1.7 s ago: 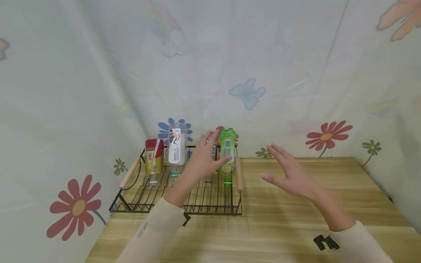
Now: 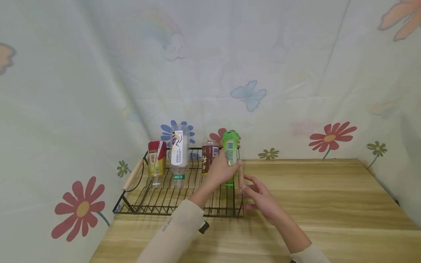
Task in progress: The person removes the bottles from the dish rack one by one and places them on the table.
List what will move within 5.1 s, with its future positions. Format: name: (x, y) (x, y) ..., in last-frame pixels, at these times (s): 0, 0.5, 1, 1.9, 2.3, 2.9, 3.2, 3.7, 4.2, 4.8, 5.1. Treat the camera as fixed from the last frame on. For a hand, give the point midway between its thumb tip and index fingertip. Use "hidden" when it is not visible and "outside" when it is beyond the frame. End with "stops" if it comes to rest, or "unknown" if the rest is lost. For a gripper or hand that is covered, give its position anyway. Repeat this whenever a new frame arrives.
green plastic bottle: (230, 155) (231, 154) (231, 154) (231, 155) (231, 155) (231, 156) (231, 156) (231, 156) (234, 155) (249, 161) (251, 169)
left hand: (229, 153) (227, 154) (229, 158) (230, 155) (228, 158) (225, 157) (225, 157) (225, 158) (227, 156) (238, 163) (244, 169)
right hand: (237, 178) (237, 179) (237, 179) (237, 179) (237, 179) (236, 180) (236, 180) (236, 180) (253, 166) (263, 155) (251, 167)

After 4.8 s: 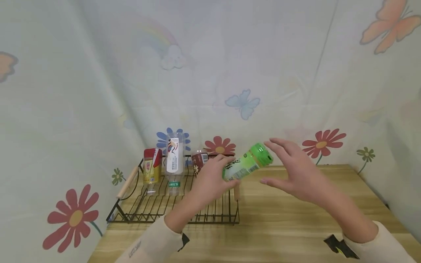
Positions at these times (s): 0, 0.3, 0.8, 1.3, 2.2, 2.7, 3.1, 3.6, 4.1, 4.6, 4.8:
green plastic bottle: (243, 166) (246, 174) (249, 180) (252, 182) (251, 181) (263, 180) (302, 165) (354, 159) (367, 158) (362, 167) (361, 171)
left hand: (233, 168) (239, 174) (242, 179) (245, 181) (244, 181) (240, 178) (213, 176) (193, 154) (194, 153) (194, 160) (196, 162)
right hand: (257, 160) (246, 172) (248, 179) (250, 180) (248, 181) (262, 177) (298, 169) (343, 161) (353, 155) (352, 164) (354, 167)

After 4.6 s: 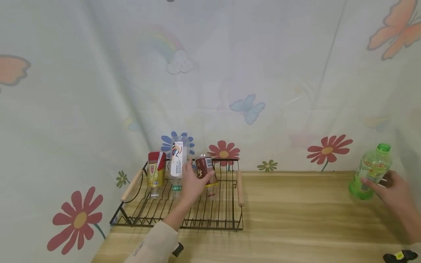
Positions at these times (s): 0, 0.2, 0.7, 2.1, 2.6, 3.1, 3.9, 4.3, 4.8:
green plastic bottle: (370, 173) (369, 177) (369, 182) stops
bottle with brown label: (206, 174) (206, 173) (206, 174) (207, 173) (207, 165) (211, 159) (248, 181) (253, 187) (254, 187)
left hand: (198, 163) (200, 166) (202, 169) (203, 172) (202, 164) (207, 161) (239, 181) (247, 186) (248, 186)
right hand: (360, 170) (362, 174) (361, 179) (359, 183) (383, 172) unknown

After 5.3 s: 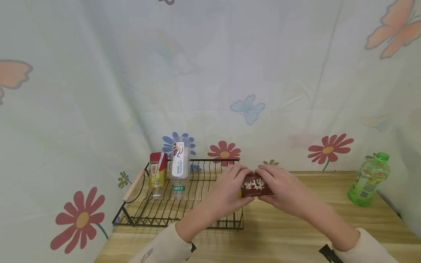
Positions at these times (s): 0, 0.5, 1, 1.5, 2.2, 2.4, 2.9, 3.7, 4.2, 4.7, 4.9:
bottle with brown label: (253, 186) (258, 180) (281, 167) (310, 158) (328, 169) (329, 172) (332, 181) stops
left hand: (248, 185) (245, 182) (221, 169) (190, 157) (174, 159) (173, 160) (175, 163) (177, 165) stops
right hand: (252, 184) (258, 178) (280, 168) (301, 160) (322, 167) (322, 170) (325, 179) stops

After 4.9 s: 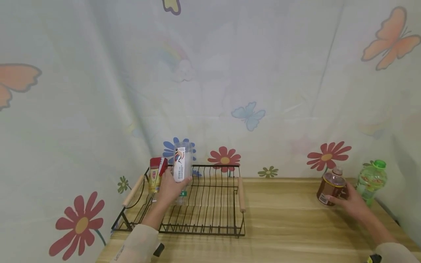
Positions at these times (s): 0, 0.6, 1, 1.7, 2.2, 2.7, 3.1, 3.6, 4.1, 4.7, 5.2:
clear bottle with white label: (183, 170) (182, 170) (182, 169) (189, 163) (214, 168) (245, 195) (250, 201) (251, 204) (251, 202) (251, 198) (261, 197)
left hand: (178, 171) (178, 171) (179, 171) (184, 167) (204, 173) (228, 192) (239, 197) (240, 200) (242, 199) (243, 197) (234, 191)
right hand: (325, 184) (327, 185) (328, 186) (335, 176) (305, 169) (272, 188) (257, 201) (253, 202) (252, 201) (250, 198) (260, 193)

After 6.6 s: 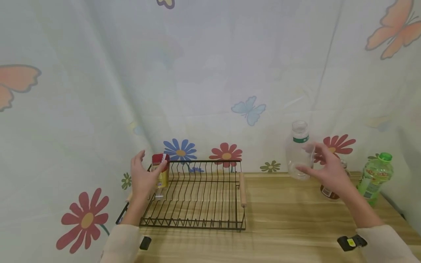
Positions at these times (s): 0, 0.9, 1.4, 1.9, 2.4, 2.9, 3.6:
clear bottle with white label: (300, 152) (305, 167) (305, 173) stops
bottle with red and yellow label: (160, 175) (160, 174) (160, 174) (160, 173) (161, 173) (161, 173) (166, 163)
left hand: (153, 155) (154, 165) (157, 170) (156, 173) (157, 173) (158, 174) (163, 164)
right hand: (295, 156) (300, 168) (299, 172) (299, 174) (300, 176) (300, 179) (306, 184)

